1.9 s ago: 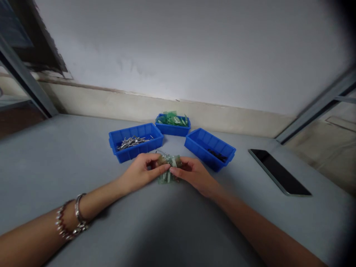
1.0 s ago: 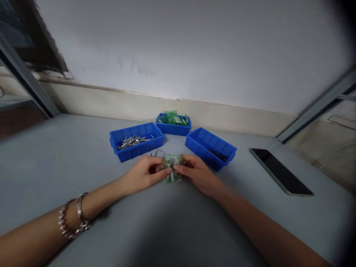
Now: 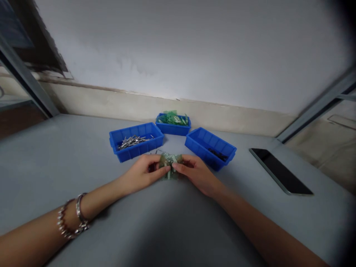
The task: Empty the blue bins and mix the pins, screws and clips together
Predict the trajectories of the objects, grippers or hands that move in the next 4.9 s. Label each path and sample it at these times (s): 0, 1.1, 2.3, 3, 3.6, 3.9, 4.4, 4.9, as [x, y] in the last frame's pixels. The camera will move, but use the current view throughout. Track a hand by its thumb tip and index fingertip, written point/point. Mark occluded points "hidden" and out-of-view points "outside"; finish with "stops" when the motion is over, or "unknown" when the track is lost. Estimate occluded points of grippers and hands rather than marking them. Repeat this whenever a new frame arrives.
left hand: [171, 168]/[168, 173] [161, 160]/[167, 160] [170, 161]/[165, 172] [171, 164]/[167, 171] [171, 164]/[167, 172] [171, 164]/[167, 172] [170, 163]/[163, 172] [164, 156]/[164, 164]
right hand: [173, 164]/[172, 169] [181, 152]/[175, 172] [174, 167]/[177, 175] [173, 165]/[174, 174] [173, 166]/[176, 175] [173, 166]/[175, 176] [174, 165]/[177, 174] [174, 163]/[179, 173]

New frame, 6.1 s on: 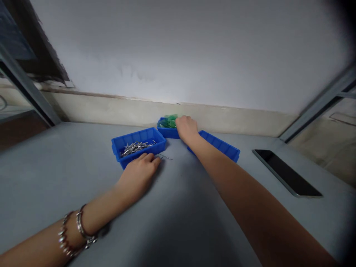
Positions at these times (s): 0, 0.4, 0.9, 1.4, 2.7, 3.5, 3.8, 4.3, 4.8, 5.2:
left hand: [152, 166]/[159, 164] [153, 165]/[159, 163] [154, 165]/[159, 163] [155, 169]/[168, 161] [171, 173]/[173, 171] [171, 174]/[173, 172] [171, 174]/[173, 172] [171, 175]/[174, 172] [171, 177]/[173, 174] [172, 178]/[173, 176]
right hand: [182, 123]/[177, 125] [180, 130]/[178, 122] [185, 169]/[177, 162] [181, 173]/[176, 165] [182, 172]/[181, 182] [179, 177]/[177, 178] stops

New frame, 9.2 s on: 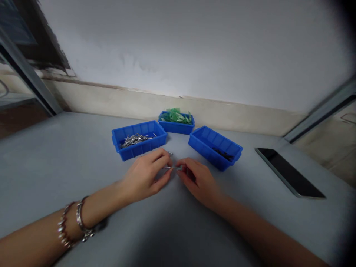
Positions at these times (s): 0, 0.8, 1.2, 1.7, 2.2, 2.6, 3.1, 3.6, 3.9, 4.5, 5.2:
silver metal pin: [168, 168] [172, 167] [172, 166] [172, 167] [167, 160] [145, 139] hidden hidden hidden hidden hidden
silver metal pin: hidden hidden hidden hidden hidden [164, 159] [164, 159] [164, 159] [164, 159] [166, 157] [173, 157]
left hand: [170, 169]/[172, 169] [171, 170]/[174, 168] [171, 168]/[173, 166] [172, 169]/[173, 168] [169, 162]/[169, 160] [145, 139]/[138, 140] [147, 138]/[142, 135] [157, 162]/[155, 158] [150, 158]/[154, 156] [154, 164]/[162, 160] [160, 162]/[166, 161]
right hand: [180, 172]/[175, 168] [181, 169]/[176, 171] [180, 169]/[177, 165] [180, 169]/[177, 170] [184, 167]/[181, 158] [186, 173]/[180, 163] [184, 174]/[178, 166] [183, 173]/[176, 167] [183, 173]/[176, 169] [183, 171]/[175, 170] [183, 168]/[178, 160]

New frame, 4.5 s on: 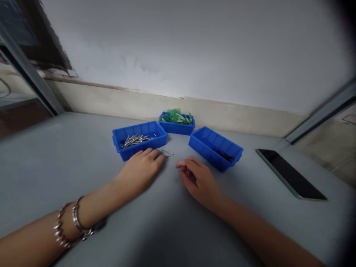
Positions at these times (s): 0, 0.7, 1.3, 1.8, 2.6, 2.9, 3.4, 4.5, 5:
silver metal pin: [166, 157] [173, 158] [176, 165] [175, 170] [176, 168] [176, 168] [173, 168] [158, 138] hidden
left hand: [154, 164]/[163, 161] [160, 162]/[166, 161] [168, 168]/[175, 165] [175, 173]/[174, 169] [172, 169]/[172, 168] [171, 168]/[171, 168] [173, 171]/[172, 168] [158, 143]/[154, 141] [160, 149]/[161, 142]
right hand: [183, 172]/[175, 170] [183, 168]/[178, 161] [182, 167]/[178, 172] [179, 171]/[175, 174] [181, 171]/[176, 170] [181, 171]/[176, 170] [180, 171]/[176, 172] [184, 174]/[178, 173] [185, 172]/[177, 170]

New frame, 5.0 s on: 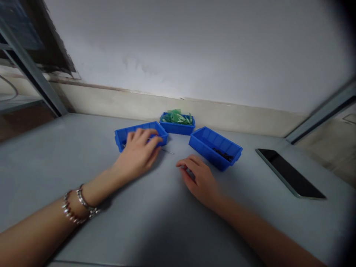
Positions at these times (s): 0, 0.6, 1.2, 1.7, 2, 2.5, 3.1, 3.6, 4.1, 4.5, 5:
silver metal pin: [168, 152] [169, 160] [174, 170] [172, 170] [172, 167] [172, 164] [173, 166] stops
left hand: [159, 148]/[161, 142] [166, 163]/[168, 163] [170, 172]/[174, 168] [173, 173]/[172, 168] [172, 171]/[174, 167] stops
right hand: [184, 170]/[176, 168] [180, 170]/[174, 169] [176, 172]/[174, 171] [178, 170]/[175, 172] [178, 169]/[175, 170] [181, 169]/[176, 167] stops

